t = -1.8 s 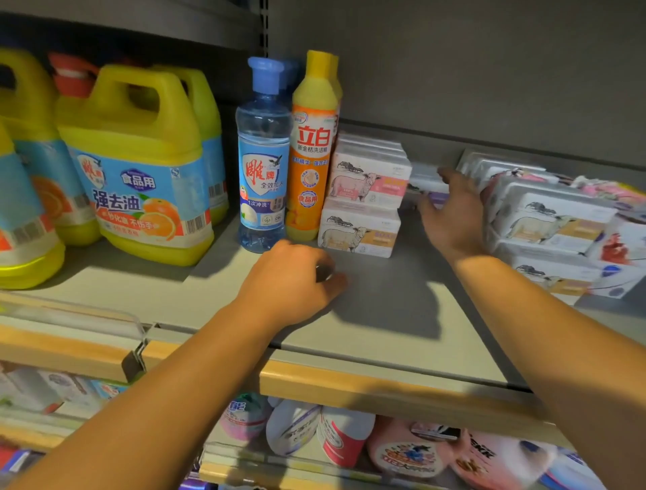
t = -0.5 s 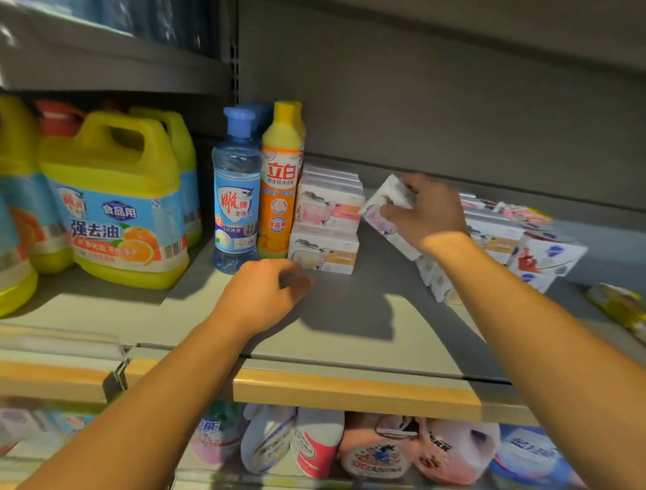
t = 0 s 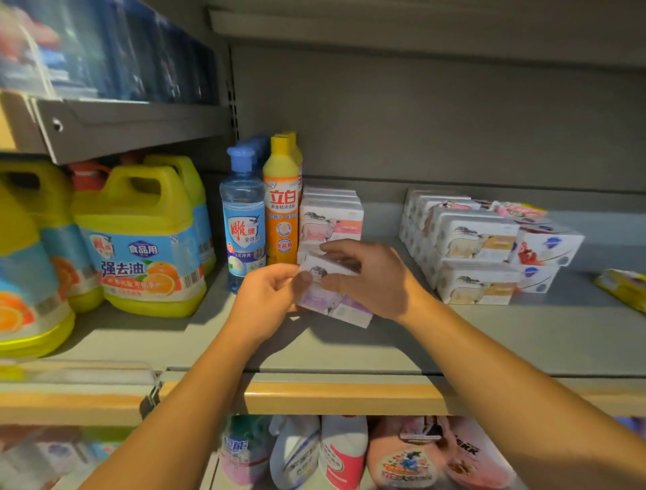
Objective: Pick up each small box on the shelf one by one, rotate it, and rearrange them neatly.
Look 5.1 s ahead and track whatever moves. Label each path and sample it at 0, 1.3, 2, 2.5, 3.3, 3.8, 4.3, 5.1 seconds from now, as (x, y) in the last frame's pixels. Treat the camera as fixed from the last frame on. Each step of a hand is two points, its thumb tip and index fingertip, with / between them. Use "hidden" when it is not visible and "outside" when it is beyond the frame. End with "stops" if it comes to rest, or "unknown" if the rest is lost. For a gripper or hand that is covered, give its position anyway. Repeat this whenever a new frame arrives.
white and purple soap box: (333, 291) (334, 279) (344, 274) (343, 285) (356, 253) (333, 232) stops
left hand: (310, 270)/(318, 277) (305, 259)/(313, 292) (313, 272)/(322, 273) (316, 289)/(308, 250) (314, 298)/(308, 284) (322, 309)/(319, 300) (322, 309)/(320, 299) (360, 316)/(354, 296)
right hand: (319, 280)/(319, 250) (358, 277)/(349, 289) (362, 277)/(360, 263) (353, 294)/(361, 251) (370, 266)/(374, 230) (346, 234)/(348, 208) (347, 236)/(344, 209) (466, 282)/(473, 263)

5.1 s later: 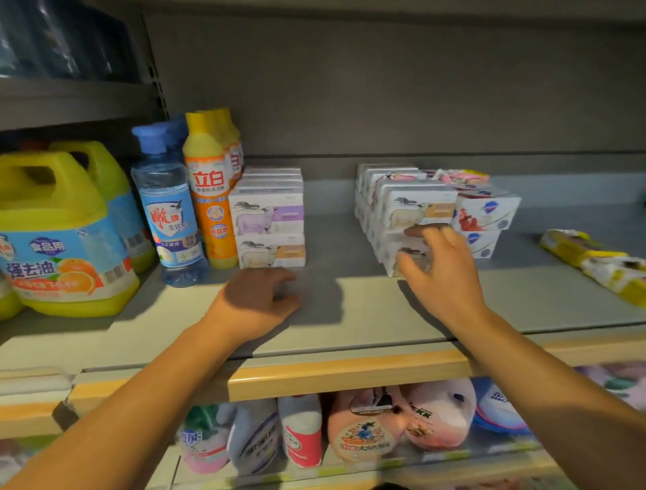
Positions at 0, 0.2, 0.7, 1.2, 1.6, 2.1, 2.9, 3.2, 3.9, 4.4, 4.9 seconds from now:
white and orange soap box: (416, 257) (421, 255) (406, 262) (379, 257) (394, 259) (378, 256) (393, 262) (395, 251) (375, 277) (344, 257) (323, 221)
left hand: (299, 296)/(295, 276) (347, 281)/(341, 265) (378, 267)/(367, 242) (363, 249)/(360, 246) (374, 255)/(369, 237) (341, 223)/(358, 254) (378, 265)/(362, 232) (386, 266)/(389, 221) (357, 287)/(350, 261) (280, 294)/(271, 277) (268, 284)/(256, 282)
right hand: (402, 253)/(410, 233) (436, 252)/(445, 225) (426, 266)/(431, 240) (403, 284)/(412, 226) (421, 249)/(415, 252) (412, 260)/(402, 261) (412, 272)/(421, 230) (407, 269)/(414, 233) (396, 281)/(392, 248) (352, 259)/(335, 229) (331, 217)/(321, 199)

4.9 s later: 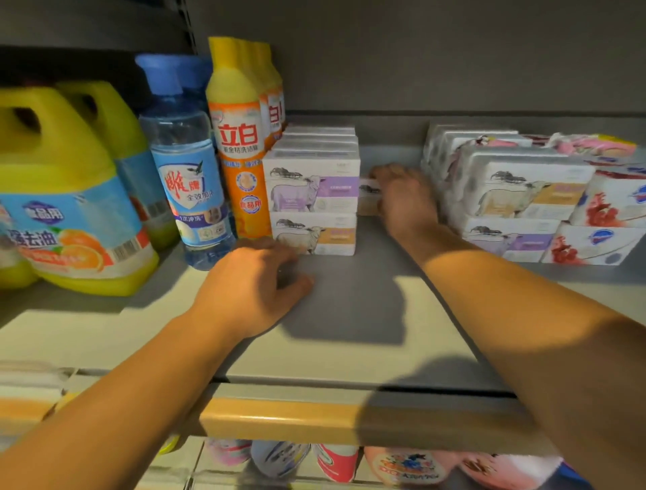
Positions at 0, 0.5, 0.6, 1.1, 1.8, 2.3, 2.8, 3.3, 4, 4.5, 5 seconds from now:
white and orange soap box: (378, 197) (373, 181) (375, 182) (373, 180) (382, 180) stops
white and orange soap box: (529, 188) (529, 188) (529, 188) (529, 188) (529, 188) (520, 193) (516, 225) (426, 271) (440, 266) (453, 274) (438, 274)
left hand: (307, 278)/(293, 271) (308, 277)/(297, 260) (307, 277)/(297, 258) (306, 278)/(299, 256) (324, 274)/(320, 258) (420, 283)/(401, 276) (429, 261)/(407, 230) (402, 245)/(413, 253) (410, 243)/(411, 253) (427, 287)/(428, 247) (418, 269)/(427, 243)
right hand: (390, 193)/(378, 170) (382, 178)/(376, 162) (388, 178)/(381, 161) (375, 176)/(373, 161) (443, 217)/(449, 184) (544, 205)/(563, 159) (541, 236)/(572, 194) (456, 311)/(474, 231) (518, 231)/(466, 264) (511, 258)/(486, 244) (464, 291)/(478, 230)

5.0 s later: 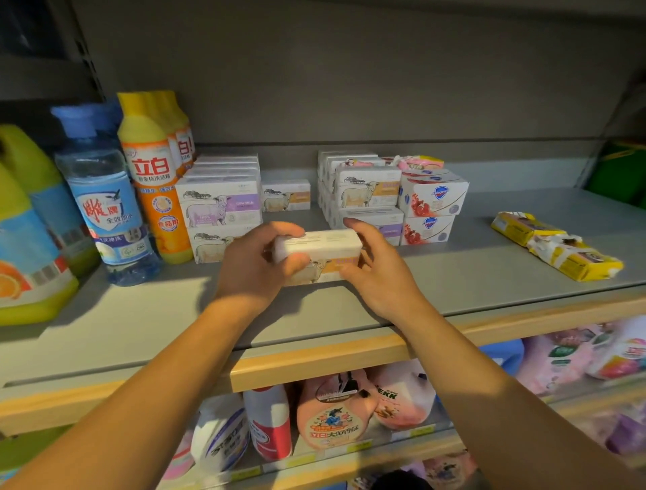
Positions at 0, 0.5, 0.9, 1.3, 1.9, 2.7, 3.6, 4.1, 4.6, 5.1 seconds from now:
white and orange soap box: (319, 258) (318, 254) (310, 258) (305, 233) (288, 203) (292, 199) stops
white and purple soap box: (376, 226) (376, 226) (376, 226) (376, 226) (376, 226) (368, 227) (321, 241) (329, 225) (331, 235) (322, 219)
left hand: (304, 256)/(303, 235) (304, 261)/(301, 224) (313, 256)/(314, 227) (309, 232)/(311, 207) (294, 204)/(296, 187) (317, 216)/(315, 203) (306, 230)/(306, 223) (295, 202)/(306, 228) (298, 212)/(303, 225) (304, 220)/(300, 193)
right hand: (340, 268)/(342, 224) (339, 264)/(345, 221) (352, 245)/(360, 221) (358, 243)/(359, 213) (358, 240)/(360, 213) (362, 241)/(363, 210) (328, 241)/(329, 215) (355, 212)/(347, 232) (351, 230)/(345, 219) (341, 238)/(346, 205)

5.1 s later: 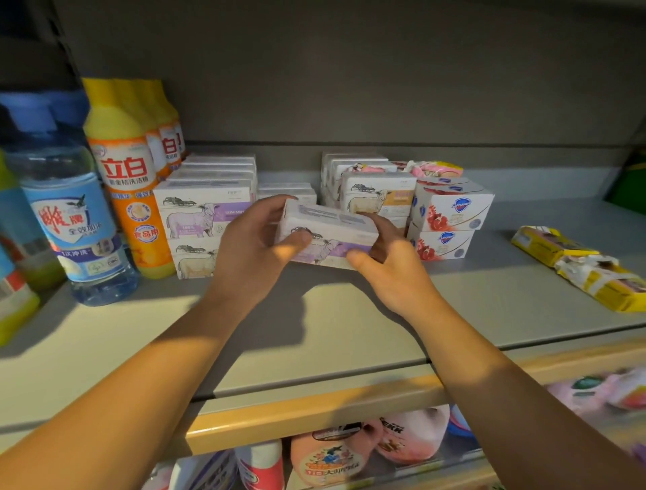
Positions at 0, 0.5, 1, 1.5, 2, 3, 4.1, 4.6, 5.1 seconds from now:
white and purple soap box: (327, 235) (330, 232) (322, 265) (317, 257) (298, 216) (286, 205) stops
white and orange soap box: (378, 196) (378, 196) (378, 196) (378, 196) (378, 196) (378, 196) (329, 214) (336, 220) (339, 223)
left hand: (305, 235)/(302, 204) (309, 244)/(305, 199) (315, 271)/(313, 238) (317, 272)/(321, 237) (304, 219)/(307, 195) (310, 235)/(322, 235) (303, 207)/(309, 206) (310, 205)/(321, 211) (305, 206)/(312, 220)
right hand: (347, 255)/(354, 216) (347, 257)/(357, 220) (338, 274)/(344, 250) (377, 286)/(379, 264) (377, 283)/(379, 264) (382, 263)/(381, 229) (332, 209)/(336, 177) (359, 218)/(362, 192) (369, 206)/(347, 238)

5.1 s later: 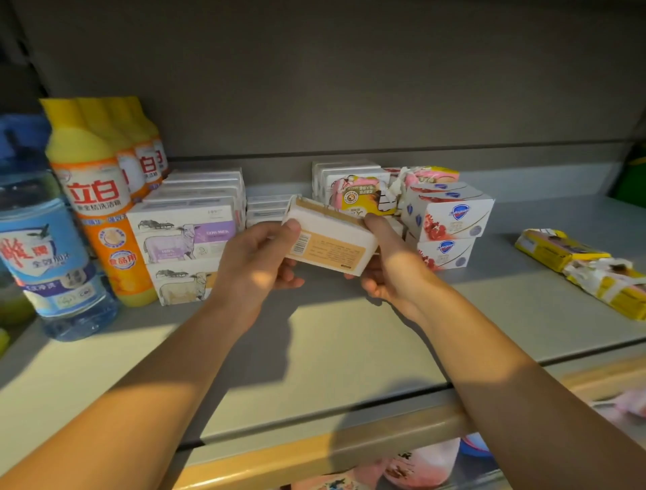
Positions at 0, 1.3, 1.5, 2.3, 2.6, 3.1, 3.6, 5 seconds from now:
white and orange soap box: (330, 237) (316, 278) (318, 279) (290, 244) (289, 239) (291, 237) (279, 230) (279, 230)
white and orange soap box: (392, 228) (392, 228) (392, 228) (392, 228) (392, 228) (366, 244) (343, 259) (332, 247)
left hand: (291, 222)/(299, 237) (308, 281)/(307, 254) (313, 277)/(308, 245) (290, 243)/(295, 218) (285, 241)/(293, 218) (311, 268)/(310, 243) (307, 256)/(297, 240) (310, 232)/(307, 244)
right hand: (360, 219)/(338, 253) (336, 283)/(330, 245) (354, 233)/(359, 213) (349, 254)/(346, 223) (349, 250)/(345, 222) (350, 252)/(343, 217) (344, 253)/(333, 227) (350, 229)/(347, 248)

